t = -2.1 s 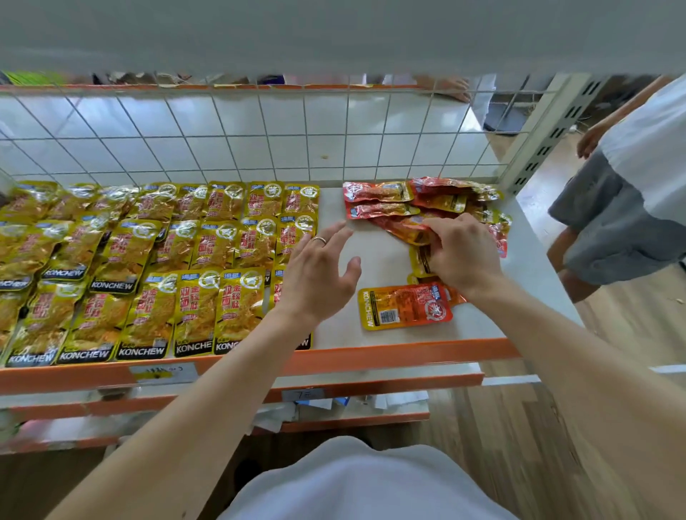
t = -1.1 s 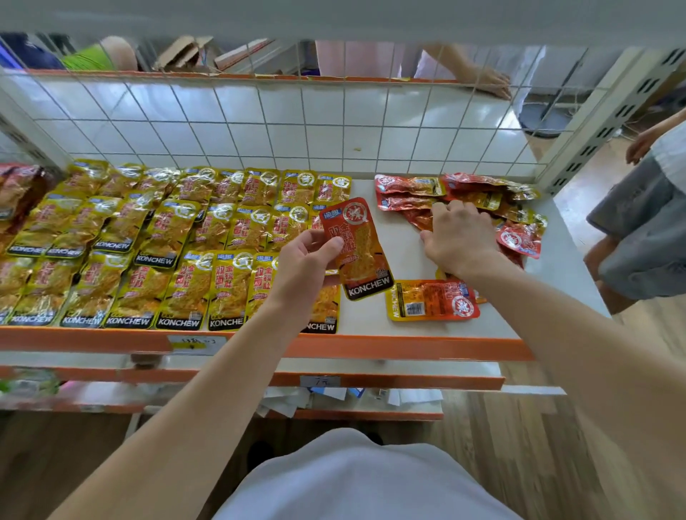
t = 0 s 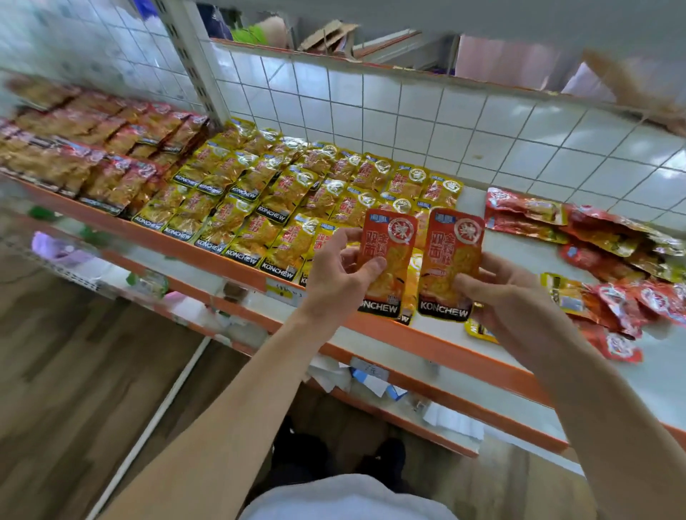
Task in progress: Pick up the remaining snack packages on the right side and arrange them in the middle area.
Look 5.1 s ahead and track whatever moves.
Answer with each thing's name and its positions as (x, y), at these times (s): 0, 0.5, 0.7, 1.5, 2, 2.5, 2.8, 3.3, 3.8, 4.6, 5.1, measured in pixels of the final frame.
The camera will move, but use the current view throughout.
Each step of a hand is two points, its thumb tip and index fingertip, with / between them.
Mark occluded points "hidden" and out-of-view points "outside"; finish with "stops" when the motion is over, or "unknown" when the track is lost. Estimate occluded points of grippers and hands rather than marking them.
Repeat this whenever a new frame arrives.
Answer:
red KONCHEW snack packet: (385, 263) (234, 260) (146, 249) outside outside outside outside (21, 142) outside (26, 136) (73, 118)
red KONCHEW snack packet: (450, 265) (288, 240) (205, 233) outside outside (21, 153) (29, 136) (38, 142) (10, 159) (49, 140) (107, 123)
left hand: (384, 260)/(375, 239) (220, 253)/(208, 238) (125, 245)/(116, 229) outside outside outside outside outside outside (11, 117)/(3, 122) (55, 99)/(56, 102)
right hand: (452, 283)/(442, 260) (297, 244)/(300, 232) (224, 234)/(217, 231) outside outside (26, 156)/(31, 155) (32, 133)/(34, 134) (41, 139)/(30, 142) (4, 159)/outside (42, 129)/(35, 129) (93, 108)/(101, 110)

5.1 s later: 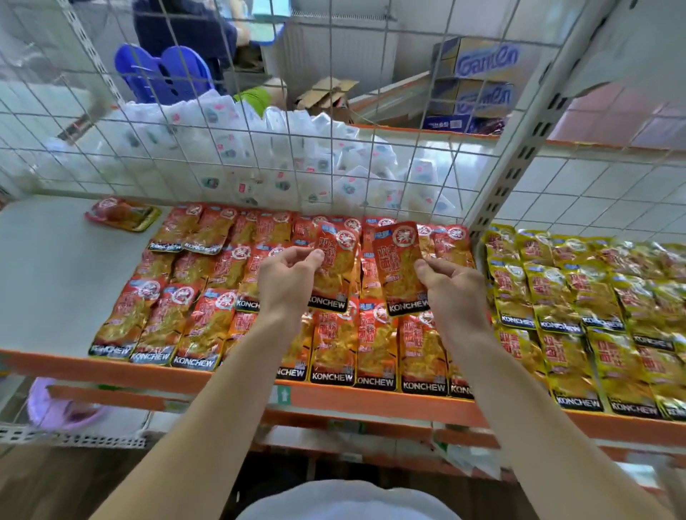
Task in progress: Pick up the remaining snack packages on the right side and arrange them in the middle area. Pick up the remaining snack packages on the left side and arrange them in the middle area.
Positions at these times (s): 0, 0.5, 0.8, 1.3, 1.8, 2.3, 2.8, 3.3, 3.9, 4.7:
red KONCHEW snack packet: (333, 267) (340, 237) (344, 243) (349, 235) (346, 243) stops
red KONCHEW snack packet: (401, 268) (387, 244) (381, 247) stops
red KONCHEW snack packet: (122, 214) (122, 214) (122, 214) (122, 214) (122, 214) (122, 214) (122, 214) (122, 214) (106, 211) (134, 215)
left hand: (320, 249)/(324, 254) (326, 220)/(324, 219) (335, 228)/(321, 217) (352, 256)/(357, 234) (352, 258)/(358, 236) (314, 257)/(314, 231) (195, 286)/(196, 261) (72, 267)/(81, 245) (8, 245)/(26, 229) (59, 224)/(69, 205)
right hand: (415, 258)/(412, 257) (407, 244)/(401, 250) (394, 240)/(399, 223) (373, 252)/(371, 229) (374, 255)/(372, 230) (354, 256)/(354, 227) (240, 269)/(240, 233) (111, 251)/(117, 219) (101, 228)/(110, 210) (137, 205)/(140, 203)

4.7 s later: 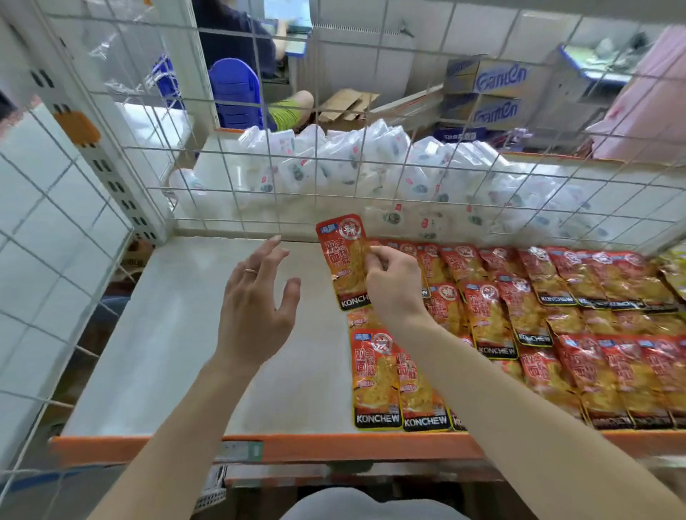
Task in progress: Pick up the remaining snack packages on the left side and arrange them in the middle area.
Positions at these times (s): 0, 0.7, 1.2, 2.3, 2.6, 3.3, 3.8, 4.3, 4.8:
red KONCHEW snack packet: (347, 262) (455, 267) (443, 275) stops
left hand: (294, 280)/(286, 256) (428, 284)/(413, 254) (424, 292)/(412, 261) (506, 290)/(490, 257) (521, 322)/(499, 279) (439, 299)/(418, 263) (453, 310)/(437, 265) (573, 378)/(560, 322) outside
right hand: (371, 253)/(360, 248) (482, 263)/(470, 259) (471, 280)/(463, 250) (519, 293)/(509, 259) (524, 309)/(512, 276) (475, 317)/(469, 277) (502, 317)/(499, 278) (614, 373)/(613, 328) outside

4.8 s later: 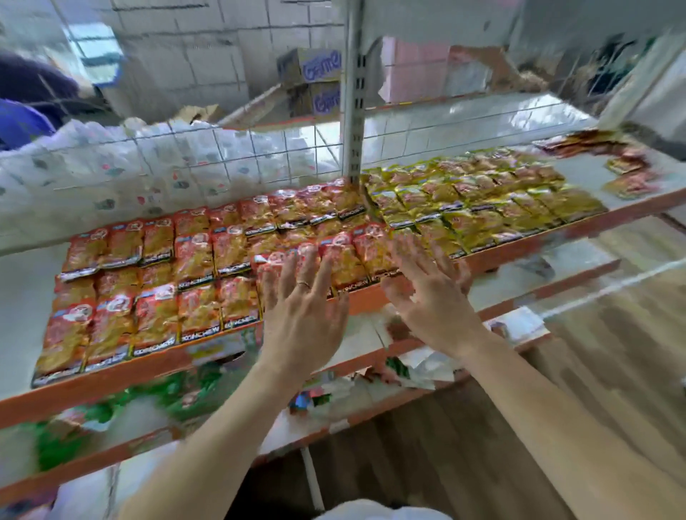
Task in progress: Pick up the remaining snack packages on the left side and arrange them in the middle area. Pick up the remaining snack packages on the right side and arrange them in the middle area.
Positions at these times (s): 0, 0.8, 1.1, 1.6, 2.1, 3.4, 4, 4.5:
left hand: (346, 292)/(329, 251) (445, 269)/(426, 239) (452, 245)/(435, 222) (525, 230)/(503, 211) (586, 233)/(560, 214) (587, 213)/(560, 201) (588, 185)/(562, 170) (616, 182)/(598, 166)
right hand: (381, 278)/(386, 236) (473, 269)/(473, 236) (477, 247)/(475, 222) (551, 233)/(537, 215) (618, 220)/(592, 201) (582, 207)/(562, 196) (610, 182)/(593, 167) (645, 176)/(636, 159)

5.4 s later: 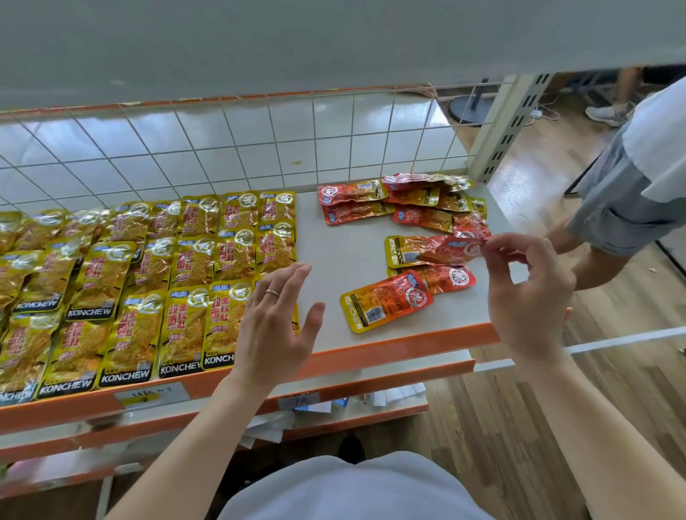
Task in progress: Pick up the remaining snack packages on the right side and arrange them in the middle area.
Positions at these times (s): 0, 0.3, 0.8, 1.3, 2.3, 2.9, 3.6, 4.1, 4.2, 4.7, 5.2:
red KONCHEW snack packet: (452, 251) (390, 278) (319, 300) (315, 300) (214, 340) outside outside outside outside outside outside
red KONCHEW snack packet: (415, 251) (415, 251) (420, 250) (414, 245) (302, 310) (72, 392) outside outside outside outside outside
left hand: (318, 300)/(306, 265) (380, 295)/(367, 251) (326, 298)/(321, 294) (321, 294)/(312, 292) (206, 324)/(215, 323) outside outside outside outside outside outside
right hand: (487, 243)/(489, 240) (420, 258)/(426, 245) (427, 259)/(429, 228) (415, 252)/(416, 228) (310, 315)/(322, 298) (65, 390)/(80, 369) outside outside outside outside outside

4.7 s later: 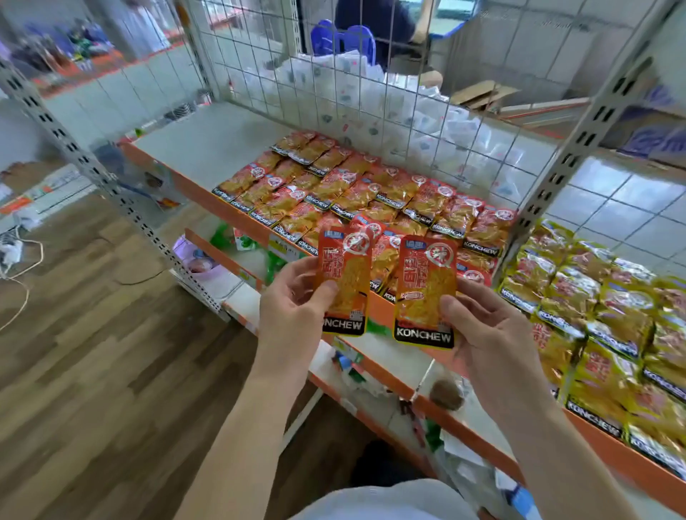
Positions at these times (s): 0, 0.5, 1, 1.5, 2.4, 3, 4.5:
red KONCHEW snack packet: (343, 280) (316, 242) (307, 215) (312, 225) (322, 226) stops
red KONCHEW snack packet: (426, 292) (388, 255) (362, 235) (337, 243) (348, 242) stops
left hand: (336, 278)/(329, 259) (305, 236)/(297, 217) (295, 207)/(305, 185) (295, 210)/(310, 202) (298, 229)/(312, 205) (299, 231)/(317, 208) (462, 496)/(492, 437)
right hand: (442, 303)/(447, 280) (393, 253)/(401, 236) (351, 226)/(357, 205) (326, 226)/(334, 230) (306, 237)/(330, 220) (310, 240)/(329, 223) outside

